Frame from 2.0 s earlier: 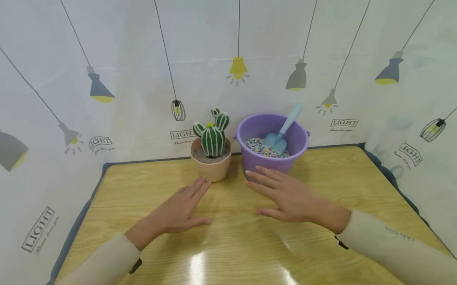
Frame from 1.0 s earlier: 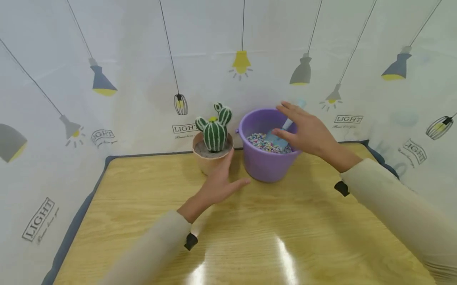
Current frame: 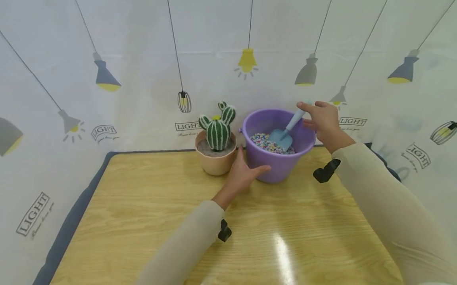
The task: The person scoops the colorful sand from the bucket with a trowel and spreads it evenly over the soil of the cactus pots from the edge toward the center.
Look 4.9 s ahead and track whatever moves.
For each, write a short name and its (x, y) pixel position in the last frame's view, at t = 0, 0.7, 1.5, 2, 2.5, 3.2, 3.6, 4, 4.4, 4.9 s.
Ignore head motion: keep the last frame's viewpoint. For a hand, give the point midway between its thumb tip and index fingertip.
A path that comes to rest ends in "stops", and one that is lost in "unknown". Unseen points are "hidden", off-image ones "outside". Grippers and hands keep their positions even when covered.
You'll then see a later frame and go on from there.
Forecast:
light blue plastic trowel: (287, 131) (285, 131) (285, 131) (280, 137) (282, 139) (281, 136) (281, 132) (285, 126) (290, 124) (295, 124)
right hand: (304, 105) (295, 106) (293, 109) (282, 116) (282, 117) (286, 114) (291, 111) (299, 107) (306, 107) (314, 106)

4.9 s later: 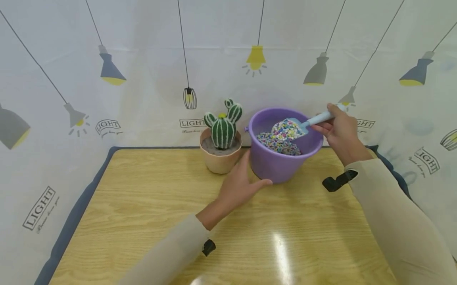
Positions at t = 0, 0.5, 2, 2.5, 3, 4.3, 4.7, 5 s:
light blue plastic trowel: (303, 125) (308, 130) (296, 149) (289, 157) (281, 165) (270, 164) stops
cactus in a peach pot: (221, 147) (221, 147) (221, 149) (222, 157) (224, 166) (224, 171) stops
left hand: (260, 161) (231, 154) (217, 146) (219, 154) (219, 163) (217, 171) stops
right hand: (323, 107) (331, 111) (324, 135) (316, 144) (307, 152) (292, 148) (290, 146) (288, 144)

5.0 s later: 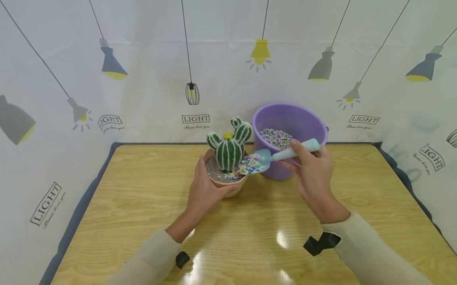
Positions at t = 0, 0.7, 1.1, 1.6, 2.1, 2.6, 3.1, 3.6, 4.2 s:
light blue plastic trowel: (272, 158) (272, 148) (271, 144) (280, 133) (297, 120) (303, 113) (302, 116) (303, 114) (298, 119)
left hand: (220, 168) (220, 167) (220, 166) (223, 163) (224, 161) (226, 160) (222, 157) stops
right hand: (292, 141) (289, 134) (288, 130) (303, 116) (324, 97) (324, 91) (318, 94) (316, 95) (311, 101)

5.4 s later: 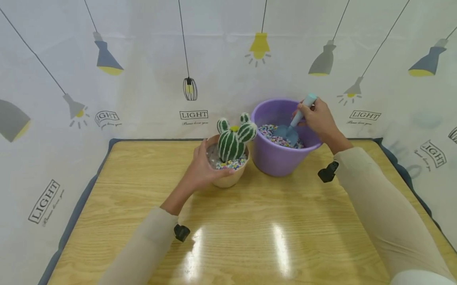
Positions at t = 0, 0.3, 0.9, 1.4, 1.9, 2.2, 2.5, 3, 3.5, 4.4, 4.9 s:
light blue plastic trowel: (292, 127) (293, 131) (292, 131) (291, 130) (294, 122) (299, 116) (301, 116) (302, 116) (307, 122) (313, 124) (312, 130)
right hand: (296, 107) (294, 109) (296, 108) (297, 107) (305, 100) (313, 98) (318, 97) (319, 98) (327, 103) (334, 107) (335, 113)

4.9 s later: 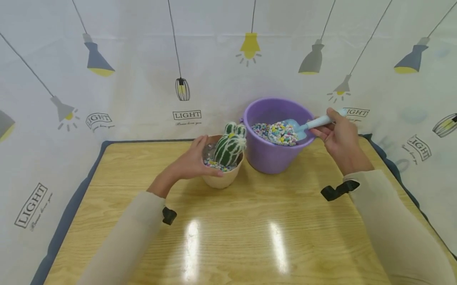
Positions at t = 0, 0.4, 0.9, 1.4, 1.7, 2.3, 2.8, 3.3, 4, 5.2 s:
light blue plastic trowel: (303, 127) (300, 137) (295, 148) (287, 158) (279, 160) (272, 158) (269, 157) (265, 155) (259, 150) (265, 132)
right hand: (324, 110) (322, 120) (317, 132) (311, 142) (307, 147) (299, 143) (295, 141) (291, 137) (278, 132) (280, 115)

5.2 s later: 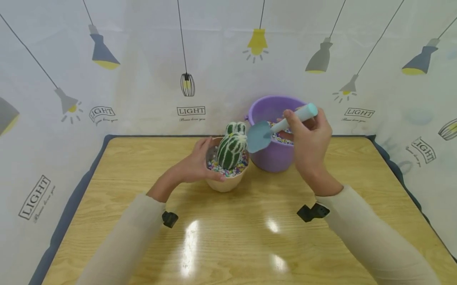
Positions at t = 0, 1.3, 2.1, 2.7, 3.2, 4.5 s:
light blue plastic trowel: (272, 131) (301, 107) (307, 110) (303, 114) (299, 117) (293, 128)
right hand: (288, 114) (320, 86) (317, 89) (307, 95) (303, 100) (297, 103)

